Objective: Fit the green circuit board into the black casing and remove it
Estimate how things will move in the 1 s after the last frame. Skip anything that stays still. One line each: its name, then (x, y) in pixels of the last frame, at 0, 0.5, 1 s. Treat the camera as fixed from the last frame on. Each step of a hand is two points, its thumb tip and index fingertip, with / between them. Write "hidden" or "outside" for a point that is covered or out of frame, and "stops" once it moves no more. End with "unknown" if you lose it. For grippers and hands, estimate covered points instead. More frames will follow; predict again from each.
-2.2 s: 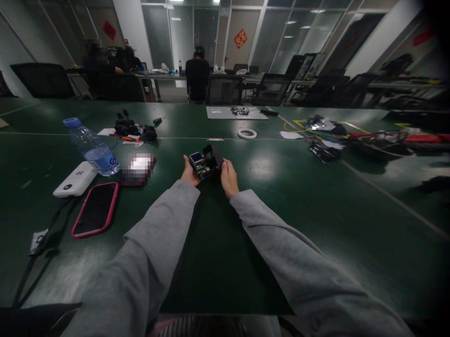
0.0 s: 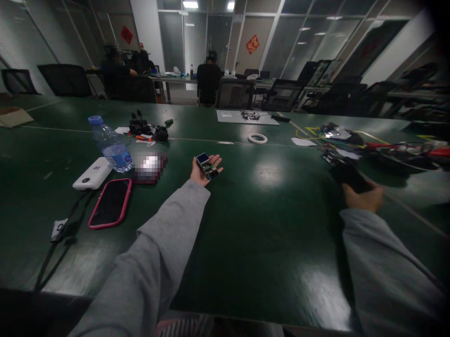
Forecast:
black casing: (349, 176) (361, 183) (381, 195)

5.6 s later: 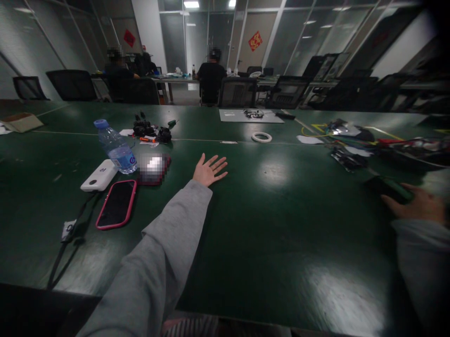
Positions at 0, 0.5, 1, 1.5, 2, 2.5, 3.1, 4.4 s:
black casing: hidden (293, 165) (219, 166) (221, 166) (222, 166) (225, 165) (228, 162) (223, 167)
left hand: (205, 153)/(218, 156) (210, 153)/(219, 156) (225, 163)/(223, 163) (220, 161)/(223, 162) (220, 163)/(222, 164) (223, 159)/(225, 161) (229, 167)/(228, 162) (224, 171)/(219, 169)

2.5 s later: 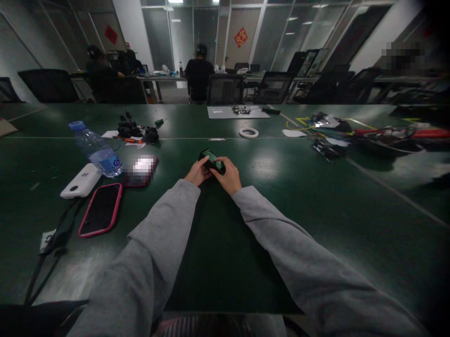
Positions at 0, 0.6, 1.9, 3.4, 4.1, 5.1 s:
left hand: (209, 157)/(211, 158) (215, 164)/(214, 159) (211, 168)/(206, 166) (210, 170)/(205, 166) (194, 148)/(205, 159) (193, 154)/(212, 157)
right hand: (212, 169)/(216, 161) (224, 157)/(220, 160) (216, 166)/(217, 161) (215, 168)/(217, 163) (219, 162)/(218, 161) (204, 174)/(211, 163)

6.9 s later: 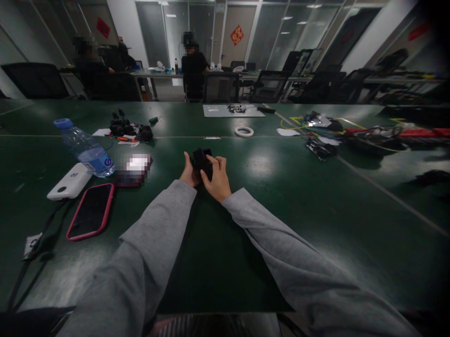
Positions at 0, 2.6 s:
black casing: (203, 162) (351, 183)
right hand: (203, 171)/(207, 156) (296, 159)/(301, 149)

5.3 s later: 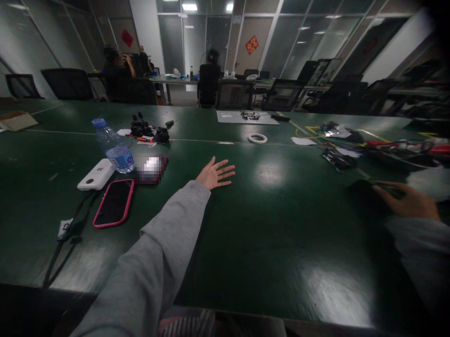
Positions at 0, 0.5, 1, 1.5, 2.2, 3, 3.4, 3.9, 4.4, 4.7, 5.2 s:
black casing: hidden hidden hidden (221, 167) (222, 167) (229, 164) (226, 164) (224, 167) stops
left hand: (215, 157)/(229, 161) (216, 158)/(229, 161) (217, 158)/(228, 161) (224, 166)/(219, 161) (221, 165)/(216, 163) (229, 170)/(225, 163) (225, 168)/(221, 162) (222, 171)/(217, 164) (221, 173)/(215, 166) (222, 171)/(216, 166) (223, 168)/(217, 165)

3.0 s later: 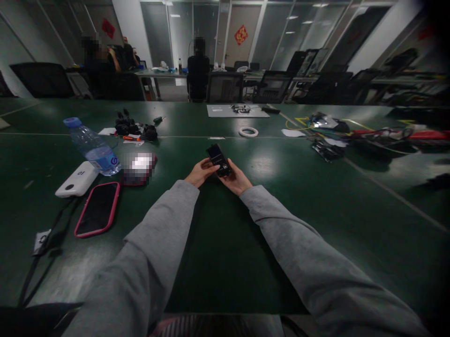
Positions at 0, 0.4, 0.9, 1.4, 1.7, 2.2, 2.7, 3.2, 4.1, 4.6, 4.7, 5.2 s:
left hand: (218, 166)/(214, 159) (215, 164)/(210, 159) (212, 168)/(207, 161) (211, 170)/(205, 163) (212, 168)/(205, 163) (212, 165)/(206, 161) (212, 165)/(206, 162) (211, 165)/(206, 161) (213, 167)/(207, 163) (211, 170)/(204, 161) stops
right hand: (227, 158)/(224, 162) (223, 159)/(220, 163) (219, 166)/(220, 161) stops

